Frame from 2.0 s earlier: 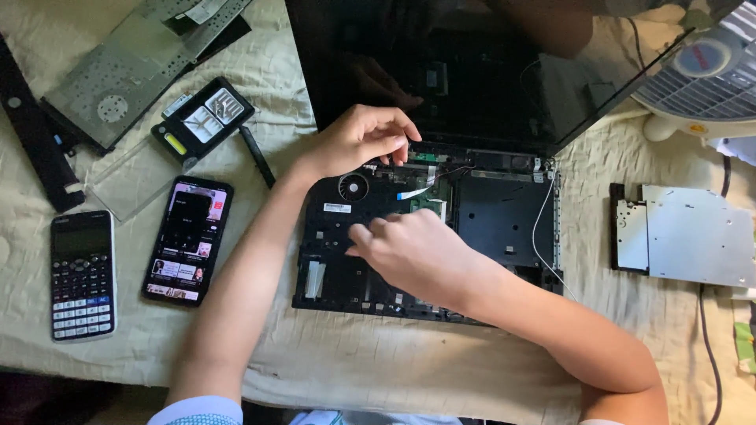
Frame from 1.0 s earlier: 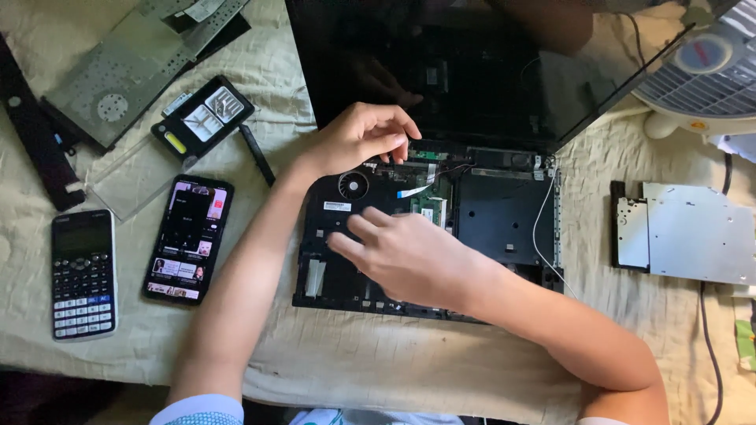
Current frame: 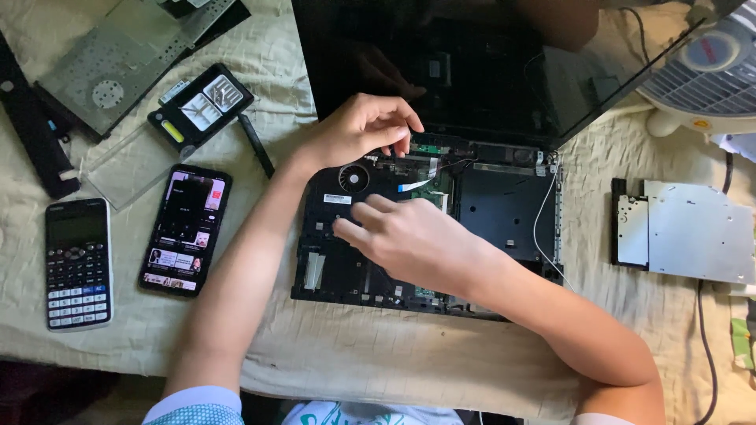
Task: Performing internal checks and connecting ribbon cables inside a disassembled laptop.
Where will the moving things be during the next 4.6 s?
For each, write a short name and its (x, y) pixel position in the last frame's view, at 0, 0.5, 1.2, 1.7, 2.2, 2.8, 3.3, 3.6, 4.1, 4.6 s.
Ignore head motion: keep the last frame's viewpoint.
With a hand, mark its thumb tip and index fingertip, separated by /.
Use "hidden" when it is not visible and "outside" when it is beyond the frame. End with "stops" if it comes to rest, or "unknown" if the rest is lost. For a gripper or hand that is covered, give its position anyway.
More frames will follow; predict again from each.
right hand: (361, 235)/(355, 232) (365, 232)/(354, 232) (351, 244)/(362, 231) (358, 244)/(360, 229) (369, 241)/(369, 237) (344, 245)/(352, 227) (381, 243)/(352, 228) (344, 233)/(385, 227) (362, 238)/(382, 238) (391, 229)/(374, 236)

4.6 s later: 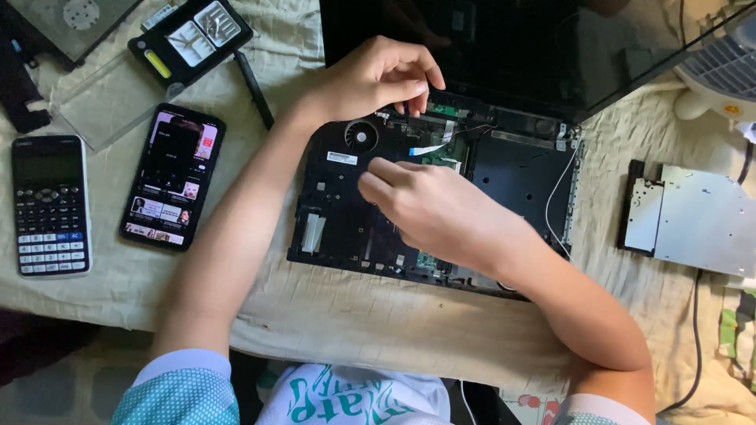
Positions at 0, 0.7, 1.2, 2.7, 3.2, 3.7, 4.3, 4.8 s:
left hand: (427, 87)/(439, 92) (413, 89)/(436, 91) (385, 227)/(385, 184) (382, 215)/(393, 202) (379, 205)/(390, 204) (384, 211)/(388, 194) (387, 219)/(378, 202) (350, 210)/(354, 195)
right hand: (399, 192)/(381, 199) (365, 204)/(384, 209) (352, 214)/(384, 167) (400, 189)/(400, 202) (391, 211)/(377, 198) (358, 196)/(391, 194) (410, 187)/(394, 193) (346, 197)/(341, 197)

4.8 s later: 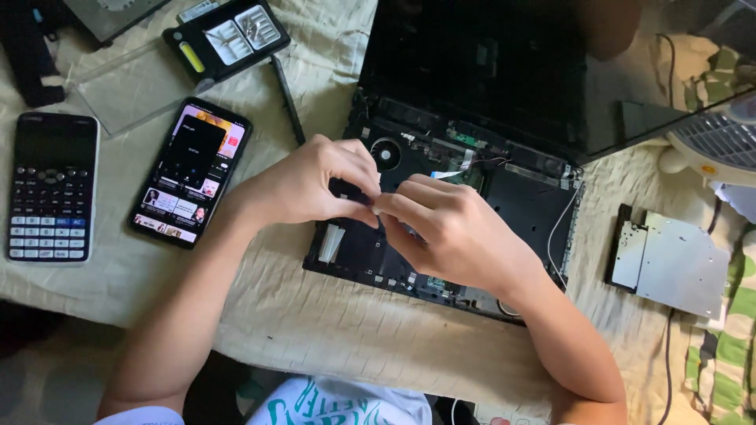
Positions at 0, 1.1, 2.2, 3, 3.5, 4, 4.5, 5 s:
white precision screwdriver: hidden (373, 207) hidden hidden hidden hidden hidden (373, 176)
left hand: (375, 226)/(381, 212) (373, 222)/(380, 210) (367, 220)/(379, 209) (373, 217)/(386, 216) (369, 214)/(377, 206) (375, 220)/(375, 211) (367, 234)/(384, 202) (376, 207)/(398, 193)
right hand: (383, 215)/(378, 214) (381, 208)/(376, 205) (379, 203)/(376, 206) (382, 200)/(377, 201) (357, 216)/(365, 195) (356, 203)/(386, 206) (369, 204)/(378, 221) (372, 197)/(372, 185)

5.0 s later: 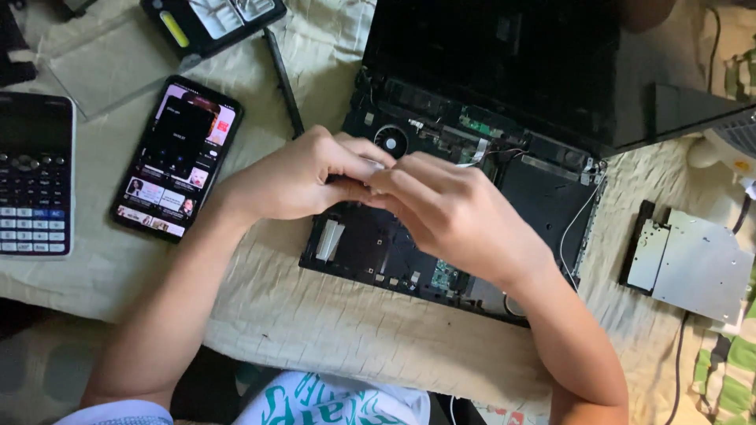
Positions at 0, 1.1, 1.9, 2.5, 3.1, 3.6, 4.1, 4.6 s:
left hand: (378, 204)/(403, 189) (386, 202)/(405, 161) (392, 192)/(387, 165) (389, 211)/(393, 173) (386, 218)/(399, 161) (379, 195)/(404, 183) (378, 190)/(388, 183) (373, 186)/(405, 174)
right hand: (374, 197)/(374, 184) (368, 182)/(386, 175) (346, 174)/(394, 186) (350, 183)/(390, 190) (375, 178)/(399, 179) (386, 175)/(376, 167) (359, 180)/(391, 190) (391, 169)/(383, 171)

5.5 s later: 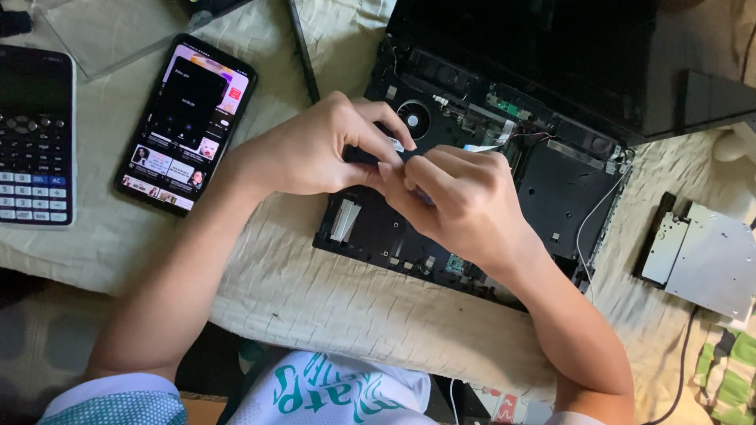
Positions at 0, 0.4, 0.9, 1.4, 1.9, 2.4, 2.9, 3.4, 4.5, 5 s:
white precision screwdriver: (412, 187) (409, 180) hidden hidden hidden hidden (391, 166) (371, 201) (482, 165) (471, 165)
left hand: (389, 183)/(404, 182) (393, 188)/(402, 186) (384, 187)/(410, 183) (393, 204)/(406, 194) (405, 200)/(400, 193) (398, 210)/(396, 189) (385, 188)/(401, 187) outside/(298, 7) (394, 102)/(401, 103) (399, 124)/(413, 116)
right hand: (386, 168)/(427, 195) (382, 172)/(418, 192) (377, 194)/(392, 183) (390, 181)/(406, 201) (377, 172)/(398, 181) (376, 187)/(407, 198) (379, 181)/(403, 181) (376, 194)/(381, 199) (476, 170)/(487, 151) (476, 160)/(477, 154)

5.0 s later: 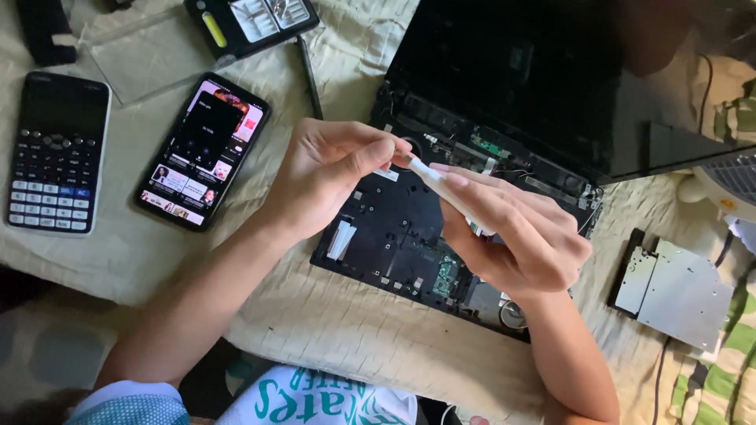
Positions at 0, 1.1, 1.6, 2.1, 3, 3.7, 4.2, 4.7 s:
white precision screwdriver: (446, 191) (443, 169) (494, 178) (389, 201) (385, 201) (375, 203) (372, 209) hidden
tiny screw: hidden (389, 142) (423, 142) hidden hidden hidden hidden hidden
left hand: (388, 154)/(400, 148) (384, 147)/(395, 137) (394, 214)/(403, 130) (375, 210)/(376, 204) (371, 207)/(369, 205) (369, 213)/(373, 213) (366, 217)/(371, 218) (368, 213)/(366, 216)
right hand: (451, 187)/(450, 182) (444, 187)/(450, 159) (481, 185)/(502, 173) (367, 212)/(378, 203) (364, 213)/(375, 202) (377, 209)/(373, 196) (375, 219)/(366, 208) (356, 227)/(378, 215)

